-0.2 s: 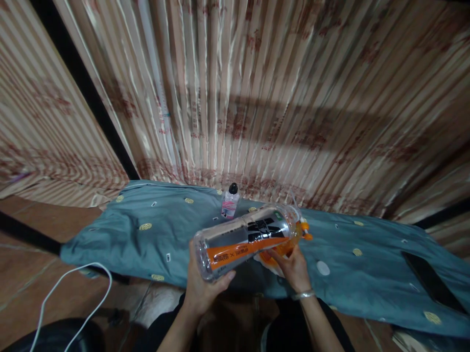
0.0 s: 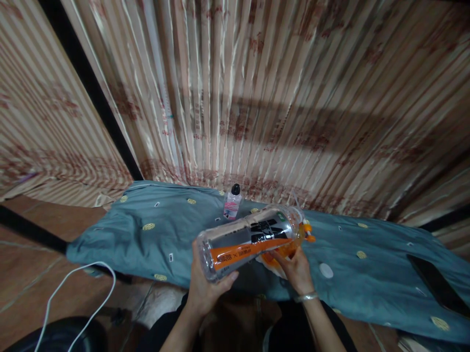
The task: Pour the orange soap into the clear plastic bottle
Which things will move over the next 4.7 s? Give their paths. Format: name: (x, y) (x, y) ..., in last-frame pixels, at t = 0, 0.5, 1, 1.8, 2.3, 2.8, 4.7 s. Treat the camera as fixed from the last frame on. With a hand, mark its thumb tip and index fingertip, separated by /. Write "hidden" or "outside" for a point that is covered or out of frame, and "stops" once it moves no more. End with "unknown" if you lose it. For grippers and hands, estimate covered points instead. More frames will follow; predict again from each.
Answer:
left hand: (233, 267)/(213, 245) (232, 266)/(214, 245) (232, 266)/(212, 240) (236, 264)/(212, 235) stops
right hand: (271, 246)/(283, 242) (269, 247)/(282, 240) (274, 242)/(292, 228) (288, 242)/(300, 213) unknown

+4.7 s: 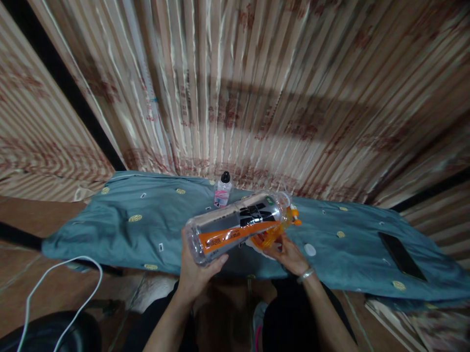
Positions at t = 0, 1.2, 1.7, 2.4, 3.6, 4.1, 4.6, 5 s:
right hand: (262, 246)/(268, 233) (258, 231)/(267, 232) stops

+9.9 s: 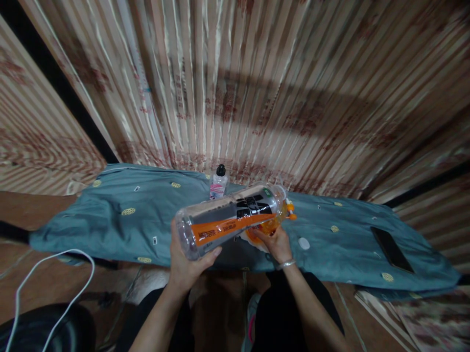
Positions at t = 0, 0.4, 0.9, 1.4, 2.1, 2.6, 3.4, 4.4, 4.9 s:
left hand: (219, 243)/(192, 219) (216, 244)/(191, 219) (220, 244)/(192, 217) (219, 244)/(192, 217) (219, 241)/(193, 219) (220, 241)/(192, 216) (219, 244)/(195, 223) stops

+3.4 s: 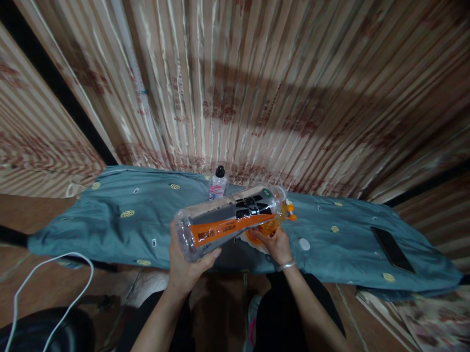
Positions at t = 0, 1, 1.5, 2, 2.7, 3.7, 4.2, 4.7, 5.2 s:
right hand: (252, 229)/(262, 228) (252, 228)/(262, 226) (252, 230)/(262, 227) (251, 228)/(262, 228) (252, 229)/(263, 228) (252, 229)/(262, 227) (251, 229)/(263, 228) (252, 229)/(264, 226) (257, 222)/(267, 217)

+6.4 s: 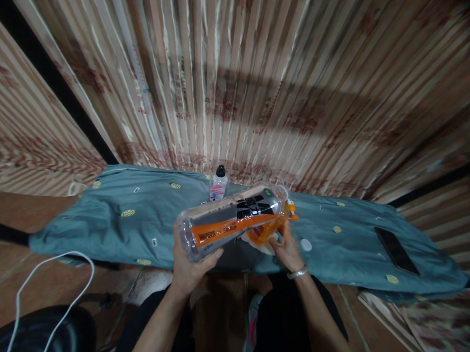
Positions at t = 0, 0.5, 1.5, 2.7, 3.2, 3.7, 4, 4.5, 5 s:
right hand: (267, 234)/(271, 215) (281, 223)/(286, 244) (282, 223)/(283, 240) (256, 228)/(263, 221) (255, 230)/(264, 223) (254, 229)/(264, 224) (252, 226)/(267, 219) stops

